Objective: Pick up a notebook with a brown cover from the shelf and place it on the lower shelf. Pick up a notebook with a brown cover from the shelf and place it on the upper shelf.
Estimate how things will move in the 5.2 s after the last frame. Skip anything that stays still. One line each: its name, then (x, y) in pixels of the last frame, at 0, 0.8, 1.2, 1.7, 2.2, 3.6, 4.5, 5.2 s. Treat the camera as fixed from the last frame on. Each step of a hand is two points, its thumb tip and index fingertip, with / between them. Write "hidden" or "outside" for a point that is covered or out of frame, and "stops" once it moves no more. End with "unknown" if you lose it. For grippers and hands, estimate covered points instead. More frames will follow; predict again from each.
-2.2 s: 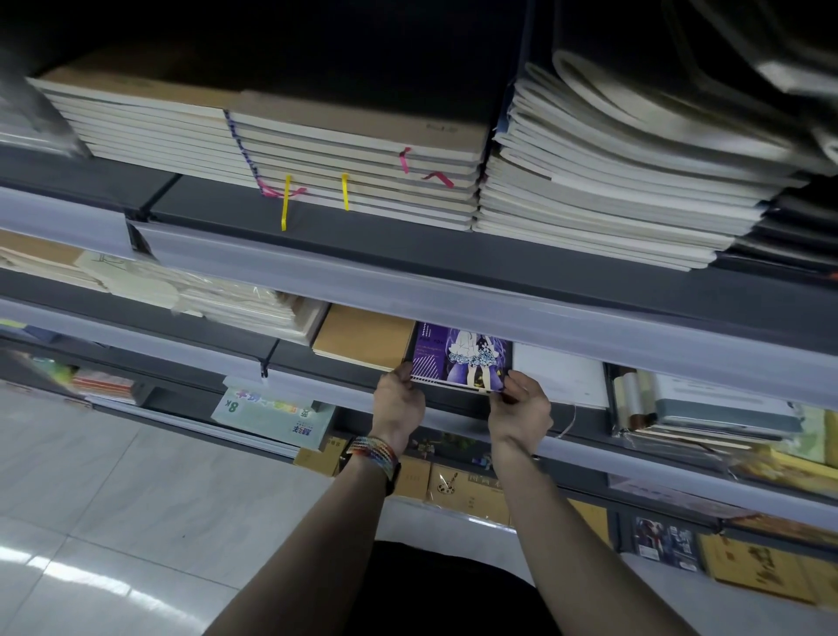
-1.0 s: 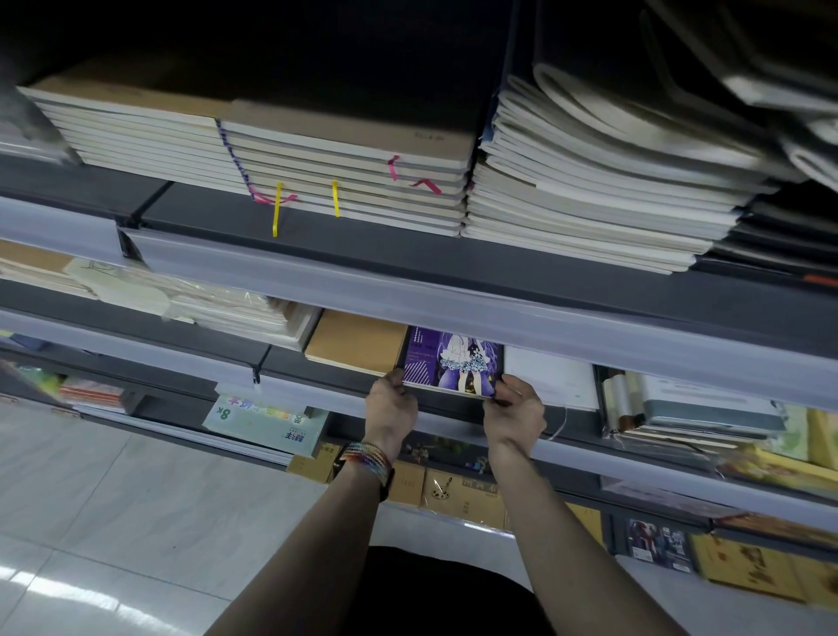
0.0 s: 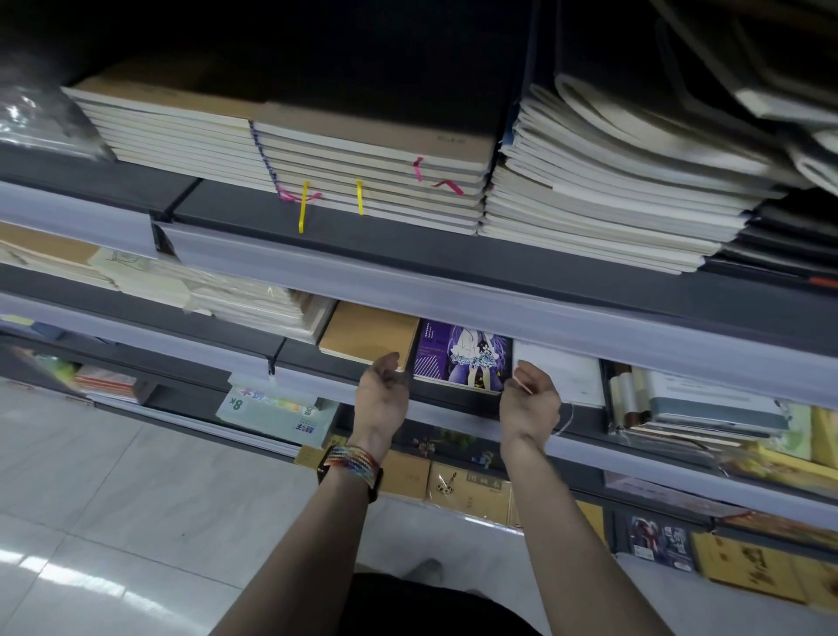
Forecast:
left hand: (398, 384)/(399, 364) (288, 371)/(297, 353) (57, 378)/(80, 340) outside outside outside outside outside
right hand: (512, 385)/(519, 370) (415, 402)/(423, 385) (261, 410)/(270, 379) outside outside outside outside outside

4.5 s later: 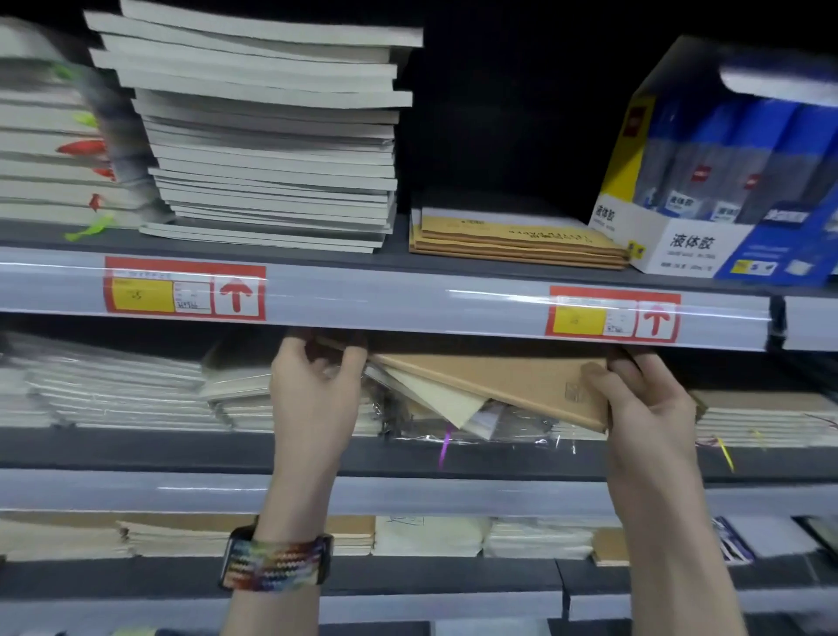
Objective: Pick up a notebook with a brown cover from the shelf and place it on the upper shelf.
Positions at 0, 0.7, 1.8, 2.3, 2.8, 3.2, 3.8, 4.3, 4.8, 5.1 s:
large brown notebook: (491, 374) (542, 419) outside outside outside outside outside (783, 411) (791, 384) (776, 380)
left hand: (359, 342)/(343, 344) (405, 378)/(335, 332) (714, 567)/(645, 513) outside outside outside (771, 465)/(770, 452) (718, 385)/(702, 388) (729, 343)/(705, 375) (717, 363)/(719, 388)
right hand: (586, 365)/(593, 349) (625, 414)/(624, 396) outside outside outside outside outside outside (827, 403)/(833, 366) (795, 398)/(799, 367)

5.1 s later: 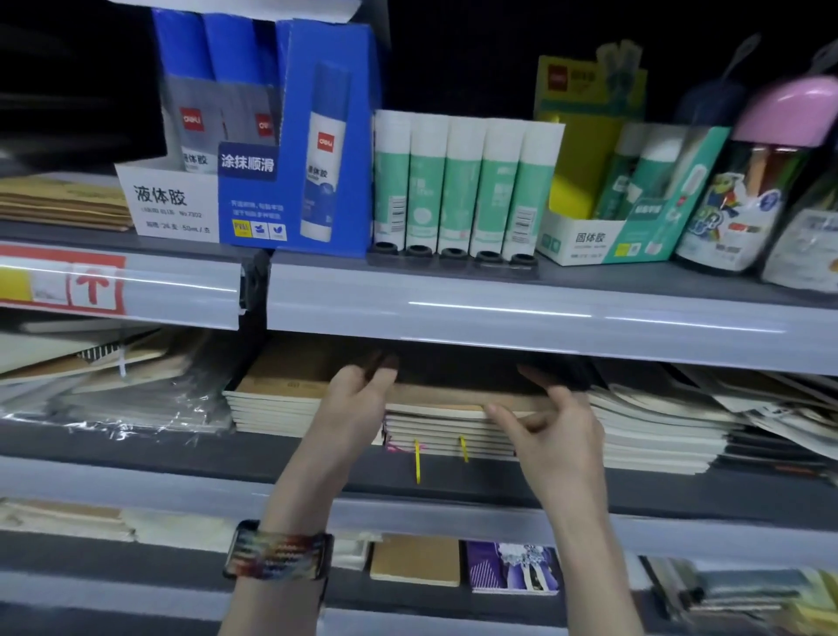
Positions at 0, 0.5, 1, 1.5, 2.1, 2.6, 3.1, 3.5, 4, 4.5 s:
left hand: (390, 356)/(388, 385) (431, 419)/(381, 374) (428, 399)/(391, 351) (416, 411)/(394, 359) (416, 445)/(384, 396) (407, 441)/(384, 392) (408, 447)/(382, 396) (407, 456)/(393, 410) (400, 470)/(401, 428) (389, 470)/(390, 423)
right hand: (488, 403)/(522, 368) (548, 412)/(558, 391) (520, 413)/(557, 390) (560, 443)/(572, 422) (557, 417)/(567, 412) (556, 412)/(560, 413) (563, 449)/(561, 417) (578, 468)/(560, 436) (570, 477)/(559, 443) (567, 475)/(557, 442)

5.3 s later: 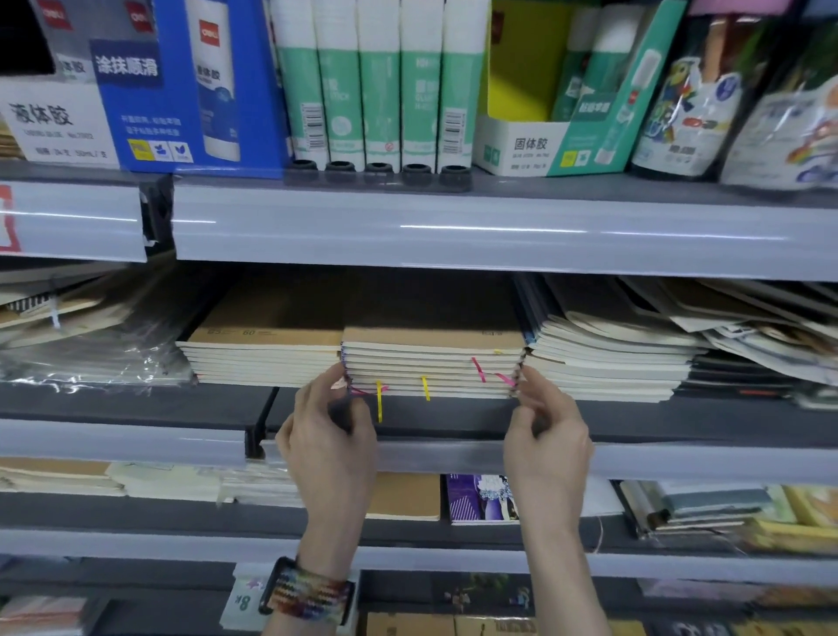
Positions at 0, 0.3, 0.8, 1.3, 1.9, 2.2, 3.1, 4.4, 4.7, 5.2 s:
left hand: (354, 399)/(349, 365) (345, 404)/(347, 363) (350, 392)/(341, 367) (357, 388)/(345, 373) (363, 379)/(348, 378) (356, 377)/(346, 375) (340, 384)/(343, 331) (349, 385)/(346, 332) (360, 372)/(343, 330) (336, 380)/(322, 346)
right hand: (530, 409)/(523, 365) (526, 409)/(517, 366) (527, 410)/(521, 380) (518, 416)/(517, 386) (519, 411)/(516, 388) (526, 409)/(516, 389) (520, 397)/(524, 350) (519, 389)/(526, 339) (523, 386)/(533, 340) (492, 381)/(497, 341)

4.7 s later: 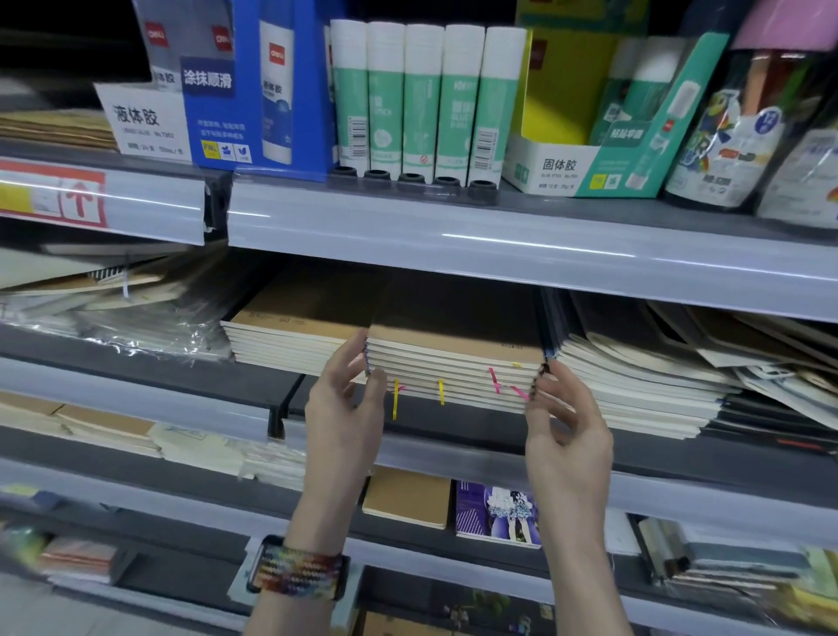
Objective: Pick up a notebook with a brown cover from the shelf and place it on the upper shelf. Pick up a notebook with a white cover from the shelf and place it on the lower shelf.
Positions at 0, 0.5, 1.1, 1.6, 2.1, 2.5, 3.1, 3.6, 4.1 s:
white notebook with orange patches: hidden (108, 241) (108, 241) (108, 241) (108, 241) (108, 241) (115, 253) (106, 256) (23, 278)
left hand: (380, 368)/(369, 327) (354, 369)/(346, 337) outside outside outside outside (32, 239)/(21, 267) (33, 237)/outside outside
right hand: (537, 402)/(552, 357) (503, 391)/(513, 353) (223, 421)/(236, 372) outside outside/(15, 338) (106, 285)/(117, 252) unknown

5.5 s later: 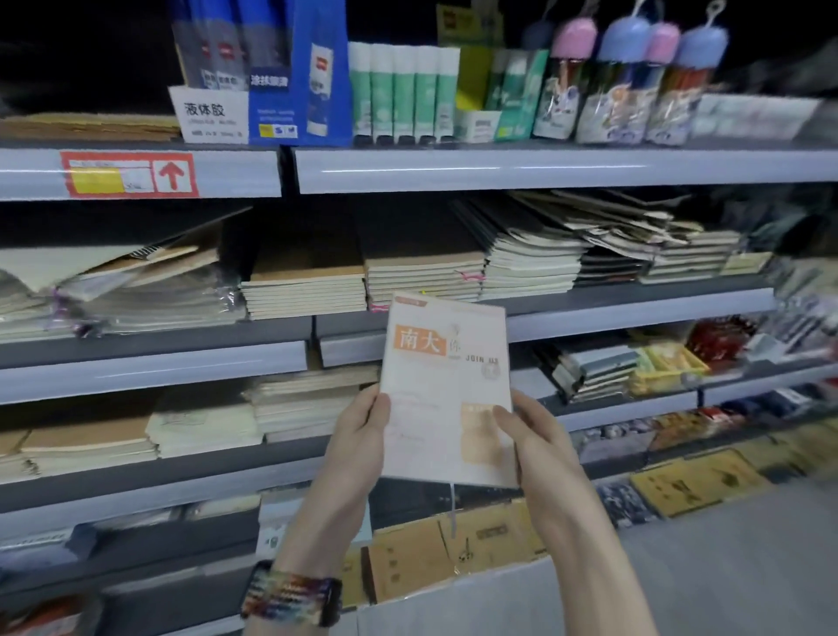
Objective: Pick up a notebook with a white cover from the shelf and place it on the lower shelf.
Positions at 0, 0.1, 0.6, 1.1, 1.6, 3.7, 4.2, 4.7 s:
white notebook with orange patches: (448, 391) (484, 390) (596, 424) (575, 427) (539, 388) (525, 386) stops
left hand: (380, 393)/(402, 384) (419, 395)/(437, 385) (543, 431)/(566, 428) (533, 434)/(548, 431) (503, 388)/(498, 390) (503, 387)/(499, 388) unknown
right hand: (492, 406)/(498, 388) (531, 407)/(535, 391) (643, 435)/(640, 416) (610, 437)/(610, 426) (568, 387)/(573, 383) (542, 368)/(542, 367) unknown

